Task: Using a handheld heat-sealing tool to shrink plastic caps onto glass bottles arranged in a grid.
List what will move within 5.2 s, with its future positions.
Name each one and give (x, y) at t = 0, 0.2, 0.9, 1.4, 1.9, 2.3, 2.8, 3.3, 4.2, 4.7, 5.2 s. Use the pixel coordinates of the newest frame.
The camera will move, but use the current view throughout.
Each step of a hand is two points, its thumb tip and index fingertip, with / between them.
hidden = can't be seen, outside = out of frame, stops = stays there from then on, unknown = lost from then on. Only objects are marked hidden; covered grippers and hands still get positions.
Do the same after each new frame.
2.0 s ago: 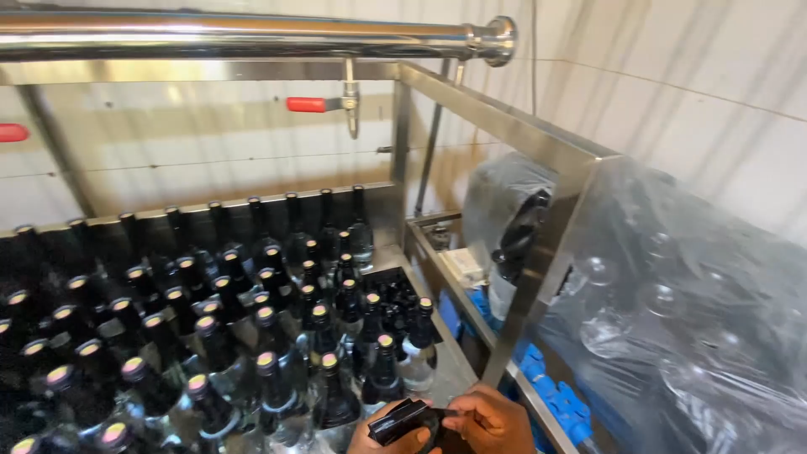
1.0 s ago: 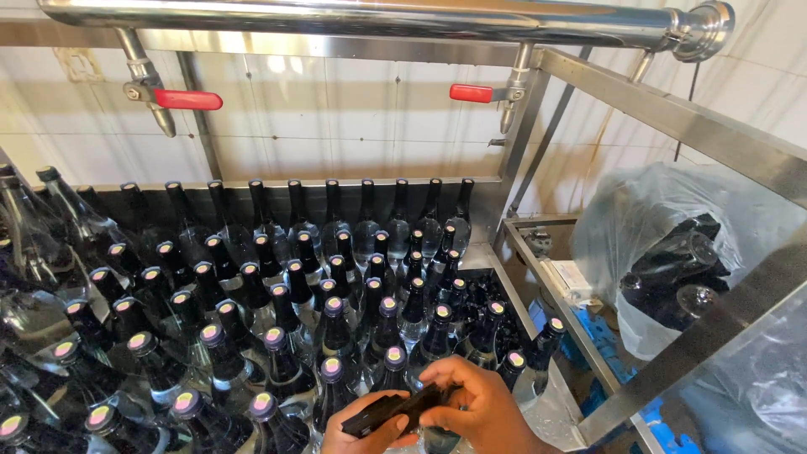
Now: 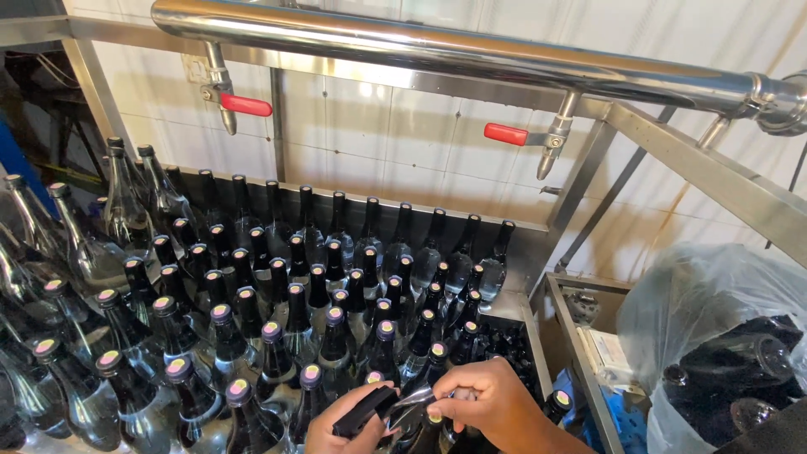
stack of flat black shrink sleeves: (364, 411) (361, 417) (298, 419) (296, 427) (302, 434) (301, 431) (326, 424) (325, 422) (314, 426) stops
black shrink sleeve: (411, 405) (406, 405) (441, 303) (422, 320) (418, 334) (422, 329) stops
black shrink sleeve: hidden hidden hidden hidden hidden hidden hidden (370, 391) (366, 410) (446, 283) hidden
left hand: (386, 407)/(393, 384) (379, 413)/(389, 386) (315, 408)/(314, 393) (314, 411)/(315, 394) (321, 418)/(322, 406) (323, 418)/(316, 404) (343, 412)/(343, 405) (352, 419)/(346, 394) (339, 419)/(337, 392) (324, 418)/(319, 401) (330, 418)/(325, 406)
right hand: (427, 405)/(432, 409) (429, 393)/(425, 400) (452, 301)/(445, 296) (429, 326)/(411, 309) (424, 343)/(408, 317) (407, 323)/(396, 299) (349, 410)/(355, 399) (358, 407)/(365, 399) (393, 395)/(369, 400) (460, 280)/(453, 280) (437, 275)/(439, 281)

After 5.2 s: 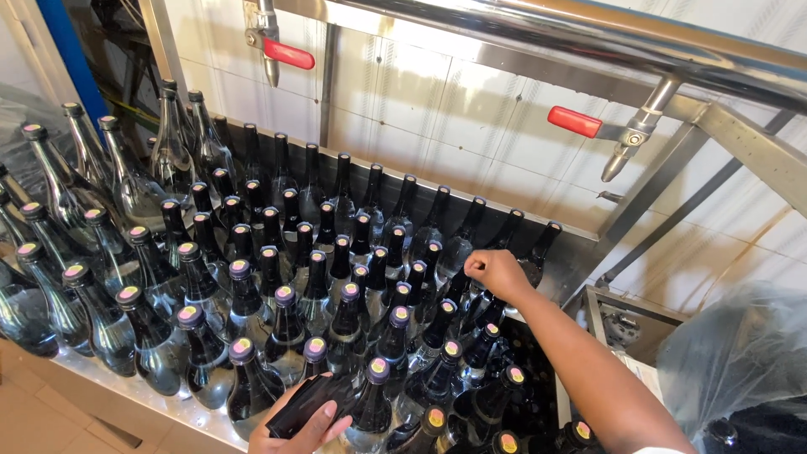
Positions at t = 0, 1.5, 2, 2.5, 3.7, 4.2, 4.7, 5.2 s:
stack of flat black shrink sleeves: (309, 406) hidden hidden outside hidden outside outside (362, 453)
black shrink sleeve: hidden hidden hidden hidden outside (418, 453) outside outside
right hand: (466, 269)/(467, 275) (469, 367)/(458, 369) (451, 374)/(451, 371) (454, 375)/(456, 377) outside outside/(454, 450) outside outside

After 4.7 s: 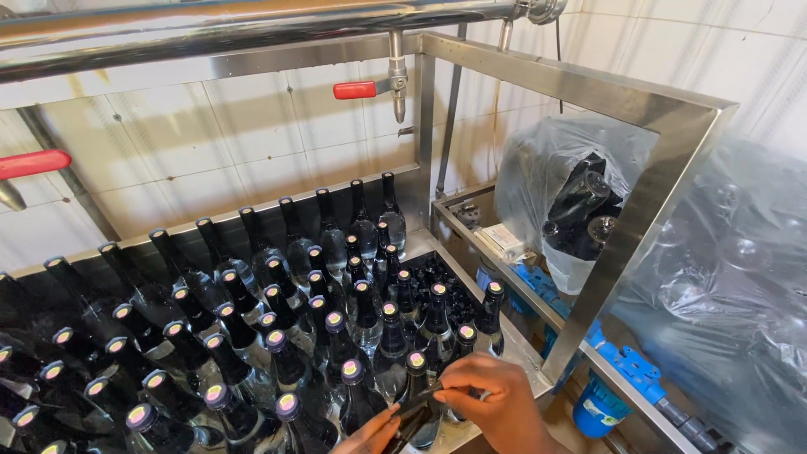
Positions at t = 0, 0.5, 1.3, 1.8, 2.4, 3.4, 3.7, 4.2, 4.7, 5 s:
stack of flat black shrink sleeves: (398, 436) (390, 435) (353, 424) (330, 429) (328, 441) (310, 444) (308, 433) (295, 441) (302, 445) (297, 448)
black shrink sleeve: (420, 402) (417, 404) (366, 358) (373, 249) (353, 257) hidden hidden hidden hidden hidden
left hand: (389, 450)/(400, 420) (399, 447)/(402, 411) (372, 433)/(356, 382) (346, 424)/(329, 401) (343, 436)/(326, 410) (326, 424)/(312, 417) (318, 412)/(310, 409) (313, 416)/(301, 402) (318, 416)/(313, 394) (316, 423)/(308, 400)
right hand: (440, 394)/(435, 382) (435, 394)/(438, 396) (385, 320)/(375, 341) (385, 239)/(392, 246) (344, 249)/(344, 245) (319, 262)/(315, 255) (328, 401)/(328, 384) (336, 371)/(343, 364) (339, 369)/(346, 369) (346, 377)/(325, 390)

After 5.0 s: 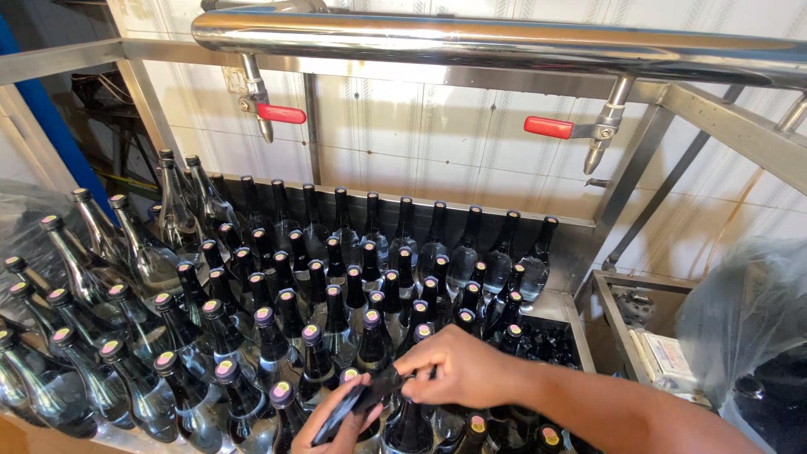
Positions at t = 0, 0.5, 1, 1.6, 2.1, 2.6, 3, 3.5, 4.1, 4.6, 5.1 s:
stack of flat black shrink sleeves: (340, 415) (345, 420) (349, 425) (355, 433) (363, 406) (355, 405) (352, 410) (372, 411) (386, 403) (381, 411) (378, 416)
black shrink sleeve: (380, 387) (499, 261) (482, 265) (474, 279) hidden hidden hidden hidden hidden hidden hidden
black shrink sleeve: hidden hidden hidden hidden hidden (394, 392) (389, 399) (418, 396) (530, 331) (509, 315) (500, 344)
right hand: (403, 386)/(382, 384) (512, 260)/(508, 258) (476, 254)/(481, 255) (475, 286)/(465, 269) (406, 392)/(397, 355) (403, 381)/(398, 374) (401, 389)/(405, 395) (424, 405)/(430, 406) (543, 330)/(534, 326) (510, 309)/(518, 307) (506, 357)/(496, 335)

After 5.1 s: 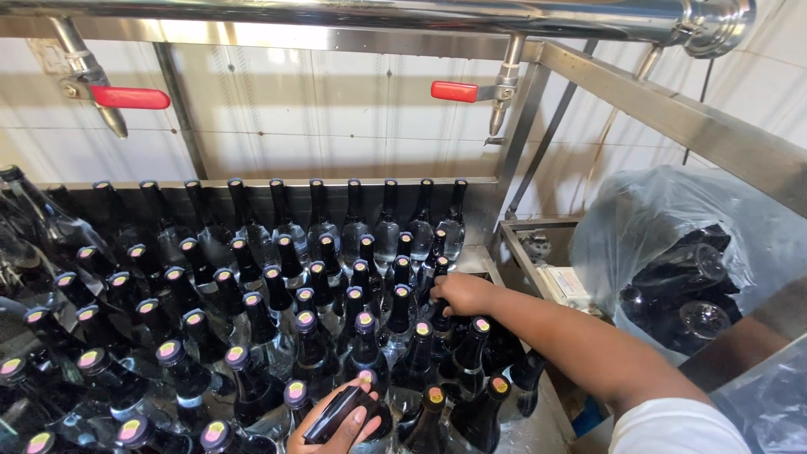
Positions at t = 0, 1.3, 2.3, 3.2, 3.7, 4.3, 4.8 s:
stack of flat black shrink sleeves: (339, 416) (336, 406) (322, 402) (333, 422) (333, 415) (308, 429) (296, 431)
black shrink sleeve: hidden (376, 388) (443, 254) (428, 274) hidden hidden hidden
black shrink sleeve: hidden hidden hidden hidden hidden (346, 386) (414, 235)
left hand: (362, 404)/(365, 387) (361, 402)/(360, 378) (340, 392)/(338, 376) (345, 403)/(340, 392) (351, 400)/(352, 388) (340, 410)/(334, 393) (323, 414)/(320, 397)
right hand: (445, 317)/(433, 299) (386, 380)/(387, 375) (451, 251)/(447, 247) (436, 285)/(431, 271) (359, 415)/(358, 390) (349, 396)/(361, 386) (423, 231)/(418, 225)

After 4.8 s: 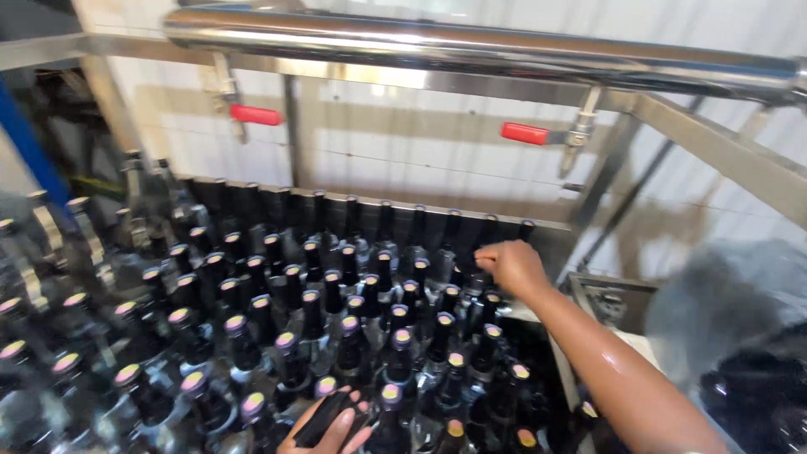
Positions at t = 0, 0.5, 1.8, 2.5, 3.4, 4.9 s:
stack of flat black shrink sleeves: (323, 420) (333, 422) (353, 435) (392, 433) outside (458, 443)
black shrink sleeve: (469, 264) (503, 266) (499, 277) (496, 284) stops
black shrink sleeve: hidden hidden hidden hidden outside (580, 416)
left hand: (349, 411)/(350, 396) (352, 419)/(353, 403) (375, 422)/(374, 411) (424, 435)/(429, 423) outside (472, 441)/(476, 428)
right hand: (479, 262)/(475, 255) (515, 264)/(509, 259) (488, 286)/(505, 262) (524, 435)/(534, 395) outside (590, 436)/(575, 423)

